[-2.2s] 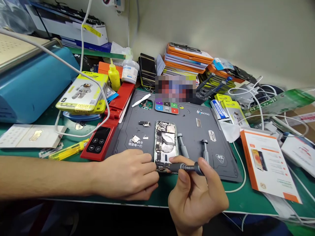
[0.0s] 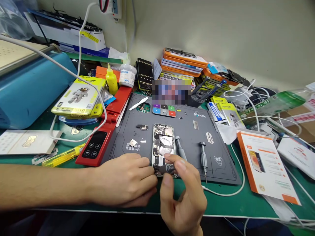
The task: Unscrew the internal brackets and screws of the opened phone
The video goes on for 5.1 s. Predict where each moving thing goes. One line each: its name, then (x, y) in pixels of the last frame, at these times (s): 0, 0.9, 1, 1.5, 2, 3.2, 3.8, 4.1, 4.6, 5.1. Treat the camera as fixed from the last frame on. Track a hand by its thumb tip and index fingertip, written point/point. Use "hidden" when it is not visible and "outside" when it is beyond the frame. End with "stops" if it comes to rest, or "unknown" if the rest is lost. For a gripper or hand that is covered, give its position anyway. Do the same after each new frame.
grey precision screwdriver: (168, 169) (168, 171) (168, 171) (167, 169) (170, 169) (196, 173) (184, 165) (180, 168) (176, 168) (173, 175)
left hand: (156, 190)/(147, 186) (156, 189)/(146, 185) (156, 188)/(147, 185) (156, 189)/(146, 185) (154, 179)/(146, 184) (156, 184)/(147, 185) (156, 185)/(145, 185) (155, 185)/(145, 186) stops
right hand: (168, 175)/(176, 162) (165, 175)/(177, 166) (169, 175)/(176, 166) (165, 173)/(175, 162) (167, 173)/(178, 160) (182, 169)/(228, 164) (173, 166)/(204, 153) (170, 167)/(193, 154) (167, 168)/(188, 156) (176, 180)/(178, 166)

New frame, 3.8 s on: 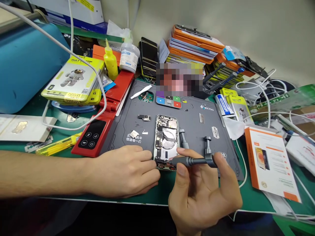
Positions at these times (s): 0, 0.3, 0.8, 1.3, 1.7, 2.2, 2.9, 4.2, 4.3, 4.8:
grey precision screwdriver: (190, 161) (185, 164) (181, 163) (177, 170) (175, 168) (175, 169) (177, 169) (199, 138) (194, 138) (188, 140)
grey precision screwdriver with dark cap: (208, 146) (208, 146) (208, 146) (208, 146) (208, 146) (208, 146) (208, 146) hidden hidden (217, 162)
left hand: (158, 179)/(146, 178) (158, 179)/(146, 179) (156, 181)/(147, 178) (156, 181)/(147, 179) (157, 180)/(147, 178) (157, 180)/(147, 179) (158, 180)/(148, 179) (156, 181)/(145, 183) (156, 180)/(146, 183) (159, 181)/(149, 186)
right hand: (178, 161)/(222, 153) (175, 163)/(209, 153) (171, 163)/(201, 155) (181, 177)/(189, 166) (187, 181)/(181, 168) (185, 178)/(184, 167) (181, 169)/(180, 169) (196, 140)/(201, 127) (196, 139)/(197, 128) (214, 144)/(217, 147)

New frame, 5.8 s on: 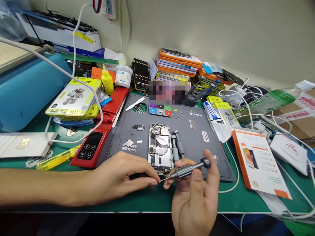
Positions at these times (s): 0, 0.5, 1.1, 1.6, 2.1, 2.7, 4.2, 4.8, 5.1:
grey precision screwdriver with dark cap: (187, 170) (183, 169) (185, 170) (184, 170) (184, 171) (177, 172) (175, 162) (173, 159) (172, 160)
left hand: (155, 184)/(160, 185) (155, 187)/(158, 187) (154, 182)/(159, 182) (155, 184)/(157, 184) (152, 175)/(153, 180) (151, 177)/(151, 181) (148, 215)/(146, 212) (152, 215)/(148, 209) (151, 215)/(146, 210)
right hand: (199, 168)/(206, 151) (193, 167)/(200, 150) (195, 168)/(203, 152) (194, 168)/(202, 153) (193, 171)/(201, 161) (187, 171)/(191, 161) (175, 160)/(190, 146) (170, 161)/(185, 148) (170, 162)/(184, 152)

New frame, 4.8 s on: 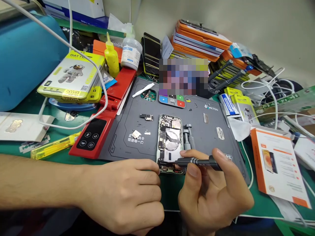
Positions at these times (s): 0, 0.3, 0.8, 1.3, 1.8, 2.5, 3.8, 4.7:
grey precision screwdriver with dark cap: (195, 162) (193, 162) (191, 161) (191, 165) (193, 168) hidden (194, 166) (196, 166)
left hand: (163, 220)/(156, 210) (162, 220)/(154, 210) (161, 216)/(150, 208) (161, 214)/(149, 206) (161, 214)/(150, 207) (170, 218)/(159, 209) (173, 204)/(159, 197) (172, 191)/(169, 187)
right hand: (186, 161)/(222, 152) (185, 162)/(219, 158) (193, 169)/(218, 155) (199, 171)/(223, 162) (198, 169)/(226, 163) unknown

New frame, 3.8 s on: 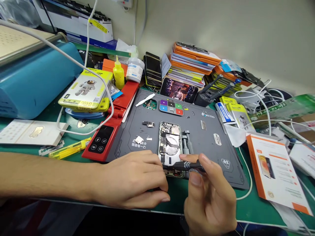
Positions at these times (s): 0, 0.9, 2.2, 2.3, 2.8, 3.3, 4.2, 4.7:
grey precision screwdriver with dark cap: (189, 166) (191, 167) (215, 187) (215, 186) (211, 183) (203, 177) (196, 176) (197, 177)
left hand: (172, 199)/(160, 195) (171, 189)/(169, 185) (170, 164)/(174, 167) (170, 164)/(173, 167) (169, 164)/(170, 166) (169, 171)/(169, 173) (170, 174)/(166, 174) (171, 180)/(167, 177)
right hand: (190, 169)/(203, 162) (180, 167)/(211, 162) (199, 177)/(262, 181) (198, 175)/(257, 176) (200, 177)/(252, 175) (194, 175)/(231, 163) (187, 178)/(228, 160) (189, 178)/(227, 159)

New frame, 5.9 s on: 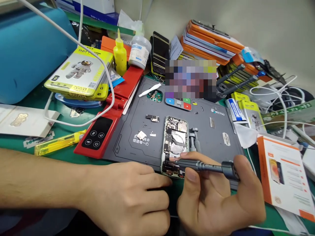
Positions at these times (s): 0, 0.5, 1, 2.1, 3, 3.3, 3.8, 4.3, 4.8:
grey precision screwdriver with dark cap: (204, 167) (192, 165) (189, 172) (191, 174) (190, 173) (190, 173) (196, 176) (187, 173) (188, 171)
left hand: (168, 235)/(154, 221) (168, 231)/(153, 217) (166, 227)/(154, 211) (168, 220)/(155, 209) (171, 217)/(160, 204) (171, 216)/(161, 201) (169, 215)/(166, 203) (170, 219)/(159, 202) (171, 221)/(157, 201)
right hand: (183, 165)/(246, 159) (183, 162)/(207, 147) (196, 179)/(213, 174) (173, 186)/(187, 179) (190, 173)/(200, 171) (187, 172)/(213, 172) (188, 173)/(218, 175) (184, 175)/(207, 171) (183, 172)/(204, 172)

